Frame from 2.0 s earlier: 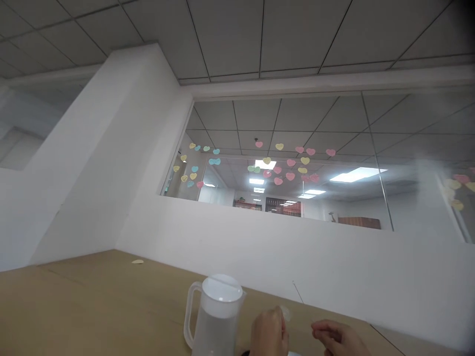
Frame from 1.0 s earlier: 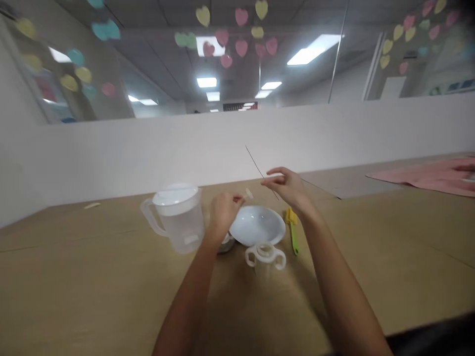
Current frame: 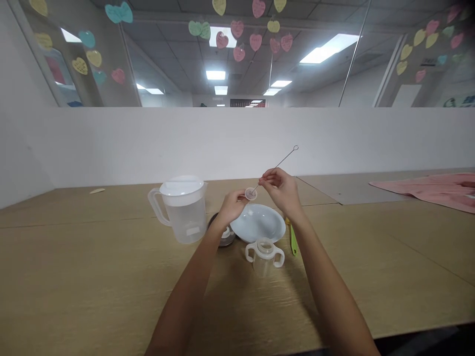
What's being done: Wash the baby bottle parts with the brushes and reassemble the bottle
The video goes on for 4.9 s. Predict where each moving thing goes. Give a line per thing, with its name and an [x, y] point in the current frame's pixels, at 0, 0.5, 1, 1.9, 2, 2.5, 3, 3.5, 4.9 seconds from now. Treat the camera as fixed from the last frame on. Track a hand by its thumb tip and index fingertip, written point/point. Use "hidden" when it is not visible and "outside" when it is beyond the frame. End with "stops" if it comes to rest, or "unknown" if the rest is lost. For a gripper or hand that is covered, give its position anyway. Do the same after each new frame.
thin wire straw brush: [278, 166] [269, 173] [277, 187] [264, 180] [264, 179] [265, 177] [260, 184] hidden hidden
clear bottle straw with round disc: [251, 194] [252, 192] [262, 198] [259, 197] [259, 197] [257, 197] [253, 189] [253, 184] hidden
left hand: [250, 198]/[255, 200] [254, 196]/[258, 200] [259, 202]/[263, 207] [257, 207]/[265, 208] [259, 205]/[266, 207] [261, 201]/[265, 204] [258, 196]/[262, 194] [258, 188]/[262, 187] unknown
right hand: [261, 181]/[264, 178] [256, 189]/[256, 188] [296, 163]/[282, 178] [252, 183]/[250, 189] [257, 179]/[254, 175] [262, 179]/[258, 173] [268, 176]/[262, 177] [257, 178]/[259, 184] unknown

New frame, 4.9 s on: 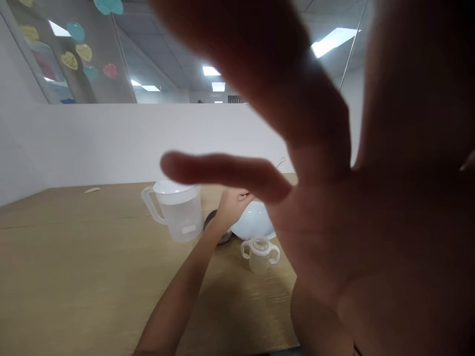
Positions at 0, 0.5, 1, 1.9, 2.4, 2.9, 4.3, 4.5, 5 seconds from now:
thin wire straw brush: hidden hidden [262, 180] [289, 171] [268, 214] [267, 217] hidden hidden hidden
clear bottle straw with round disc: hidden hidden [252, 191] [263, 187] [248, 211] hidden [274, 210] stops

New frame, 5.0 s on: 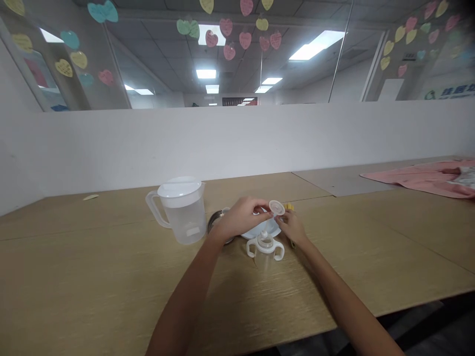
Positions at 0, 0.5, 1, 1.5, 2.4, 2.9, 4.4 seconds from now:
clear bottle straw with round disc: [276, 208] [265, 238] [266, 239] [266, 239] [266, 239] [266, 239] hidden
white screw collar with nipple: hidden hidden [225, 229] [257, 192] [280, 198] [282, 217] hidden
left hand: [276, 215]/[277, 220] [254, 236]/[263, 228] [229, 225]/[225, 220] [253, 195]/[253, 187] [266, 201]/[270, 204] [264, 253]/[256, 231] [267, 254]/[258, 231]
right hand: [276, 218]/[275, 218] [277, 216]/[275, 218] [280, 215]/[276, 212] [257, 170]/[248, 175] [286, 180]/[276, 186] [288, 210]/[281, 212] unknown

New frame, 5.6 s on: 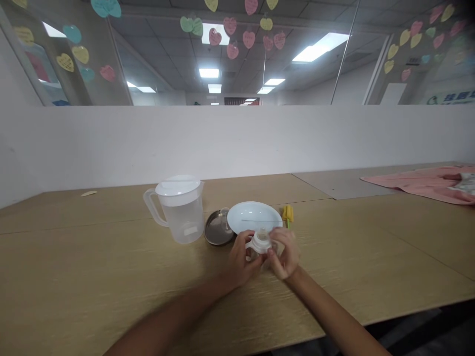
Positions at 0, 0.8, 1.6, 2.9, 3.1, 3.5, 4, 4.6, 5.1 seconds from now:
clear dome bottle cap: [223, 218] [223, 218] [224, 218] [259, 232] [259, 232] [260, 233] [258, 236] [257, 237] [265, 236]
left hand: [264, 256]/[256, 235] [263, 253]/[254, 234] [221, 211]/[225, 209] [264, 243]/[257, 219] [264, 242]/[256, 219] [264, 242]/[255, 219] [264, 242]/[256, 221] [265, 254]/[252, 225] [272, 258]/[264, 230]
right hand: [270, 250]/[267, 237] [262, 242]/[264, 233] [262, 242]/[263, 233] [259, 248]/[265, 224] [259, 247]/[265, 224] [259, 248]/[268, 224] [258, 248]/[261, 229] [261, 251]/[263, 232] [267, 245]/[267, 230]

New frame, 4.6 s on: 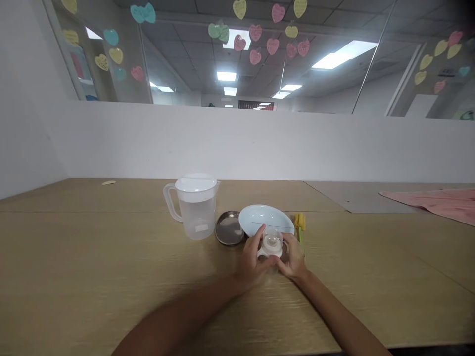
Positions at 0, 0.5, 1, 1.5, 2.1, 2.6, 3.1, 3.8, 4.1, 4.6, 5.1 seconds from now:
clear baby bottle with white handles: [270, 256] [276, 256] [279, 262] [278, 259] [279, 259] [278, 258] stops
white screw collar with nipple: [272, 245] [279, 245] [283, 253] [279, 247] [279, 247] [279, 247] [279, 244] [274, 244] [278, 247] [300, 235] [314, 223]
clear dome bottle cap: [272, 239] [280, 240] [294, 238] [330, 231] [286, 225] [271, 227] stops
left hand: [278, 257]/[265, 228] [283, 262]/[276, 234] [290, 271]/[280, 235] [289, 268]/[278, 236] [287, 266]/[277, 235] [288, 267]/[278, 236] [286, 267]/[273, 230] [283, 266]/[272, 231] [282, 266]/[271, 231] [283, 265]/[273, 235] [282, 265]/[274, 238]
right hand: [273, 254]/[276, 236] [279, 249]/[279, 235] [294, 243]/[289, 235] [319, 236]/[327, 223] [286, 229]/[287, 219] [290, 237]/[281, 234] [275, 250]/[278, 240] [288, 232]/[284, 226] [288, 247]/[281, 237] [291, 242]/[309, 226] [311, 226]/[319, 215]

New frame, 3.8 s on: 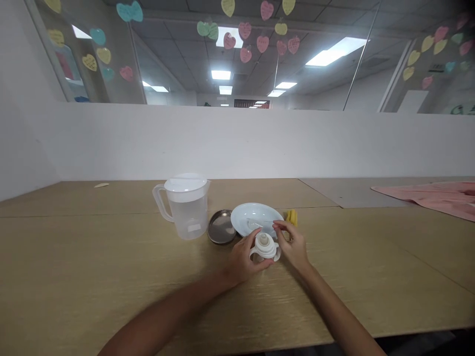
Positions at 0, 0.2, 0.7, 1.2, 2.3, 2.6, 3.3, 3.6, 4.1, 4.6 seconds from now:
white screw collar with nipple: [264, 242] [268, 245] [289, 232] [303, 220] hidden hidden [280, 226] [279, 227] [293, 226] [285, 230]
left hand: [273, 263]/[262, 229] [272, 263]/[261, 229] [273, 263]/[264, 233] [272, 263]/[265, 236] stops
right hand: [278, 230]/[275, 224] [277, 244]/[271, 235] [281, 239]/[298, 223] [299, 223]/[308, 212] unknown

